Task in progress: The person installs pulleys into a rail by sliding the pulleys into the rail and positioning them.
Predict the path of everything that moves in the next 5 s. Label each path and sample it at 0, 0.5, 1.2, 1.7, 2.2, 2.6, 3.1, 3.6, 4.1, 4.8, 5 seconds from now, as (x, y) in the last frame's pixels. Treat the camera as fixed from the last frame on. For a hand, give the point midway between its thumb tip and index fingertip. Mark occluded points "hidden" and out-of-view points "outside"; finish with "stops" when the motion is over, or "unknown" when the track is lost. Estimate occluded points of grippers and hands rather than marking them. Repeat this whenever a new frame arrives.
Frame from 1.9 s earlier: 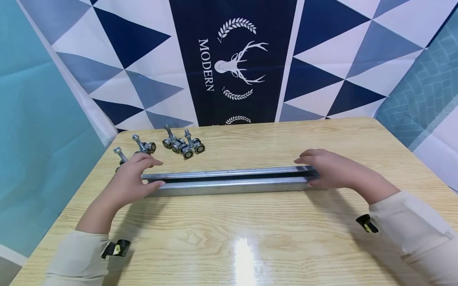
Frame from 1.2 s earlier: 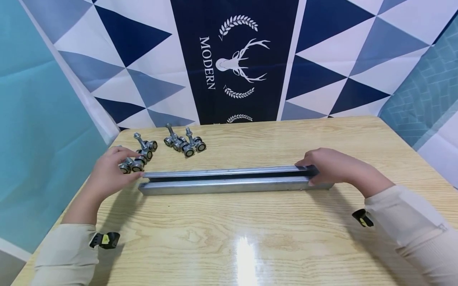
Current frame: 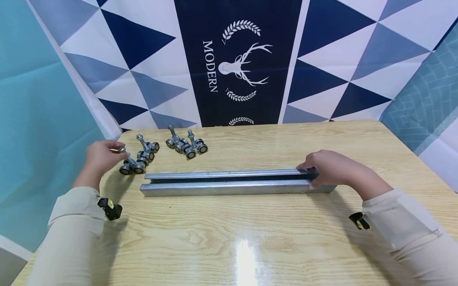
four-wheel metal pulley with bolt: (131, 164) (129, 167) (126, 179) (132, 184) (140, 183) (145, 183) (148, 182) (151, 181) (157, 180) (166, 181) (170, 180)
left hand: (134, 150) (130, 154) (127, 165) (131, 170) (140, 172) (145, 173) (149, 173) (152, 173) (159, 174) (167, 173) (172, 173)

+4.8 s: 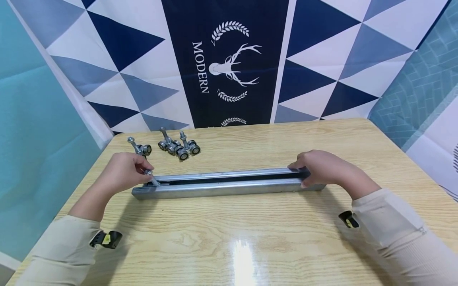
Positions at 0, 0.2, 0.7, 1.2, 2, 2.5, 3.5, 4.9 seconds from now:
four-wheel metal pulley with bolt: (155, 182) (159, 182) (168, 181) (174, 181) (182, 180) (187, 180) (199, 179) (214, 178)
left hand: (159, 175) (163, 175) (174, 174) (180, 174) (189, 174) (194, 173) (206, 173) (222, 171)

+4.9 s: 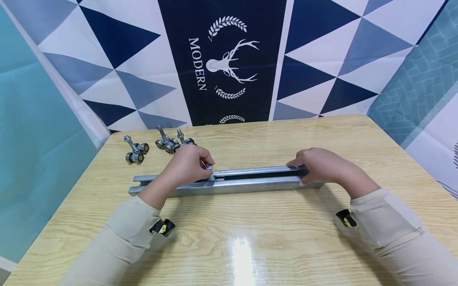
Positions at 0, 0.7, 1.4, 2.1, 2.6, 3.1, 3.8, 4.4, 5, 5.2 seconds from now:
four-wheel metal pulley with bolt: (212, 177) (220, 177) (230, 176) (239, 176) (246, 175) (256, 175) (266, 174) (272, 174) (278, 173) (281, 174)
left hand: (220, 170) (227, 169) (238, 168) (248, 168) (255, 167) (266, 166) (277, 167) (283, 168) (287, 166) (289, 166)

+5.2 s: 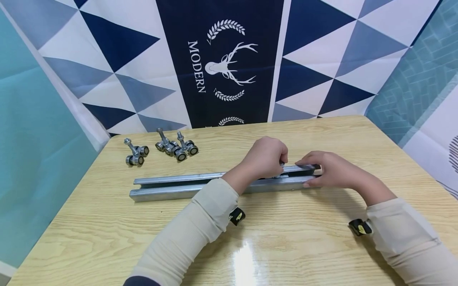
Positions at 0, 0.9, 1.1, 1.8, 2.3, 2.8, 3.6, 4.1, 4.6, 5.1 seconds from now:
four-wheel metal pulley with bolt: (281, 174) (293, 174) (296, 173) (303, 173) (304, 172) (301, 168) stops
left hand: (288, 166) (300, 166) (303, 165) (312, 165) (314, 165) (308, 161) (250, 160) (225, 161) (197, 159) (173, 156)

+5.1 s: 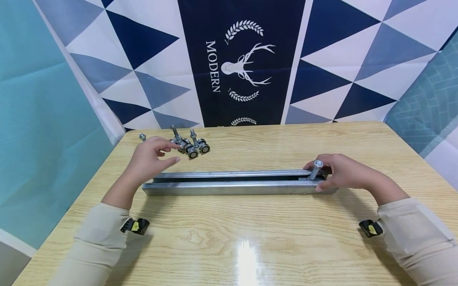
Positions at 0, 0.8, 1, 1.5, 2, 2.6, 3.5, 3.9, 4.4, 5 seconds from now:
four-wheel metal pulley with bolt: (144, 139) (144, 139) (144, 139) (144, 139) (149, 147) (146, 151) (130, 168) (125, 176) (125, 182) (129, 183)
left hand: (186, 153) (160, 150) (156, 148) (152, 142) (154, 136) (151, 140) (136, 156) (130, 165) (128, 171) (132, 172)

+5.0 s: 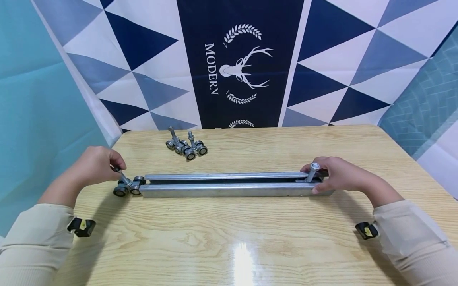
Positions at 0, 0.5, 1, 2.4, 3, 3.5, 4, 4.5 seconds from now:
four-wheel metal pulley with bolt: (129, 184) (132, 184) (136, 183) (146, 182) (147, 182) (149, 182) (154, 180) (159, 180)
left hand: (129, 174) (134, 173) (140, 174) (149, 175) (151, 175) (153, 174) (159, 175) (165, 175)

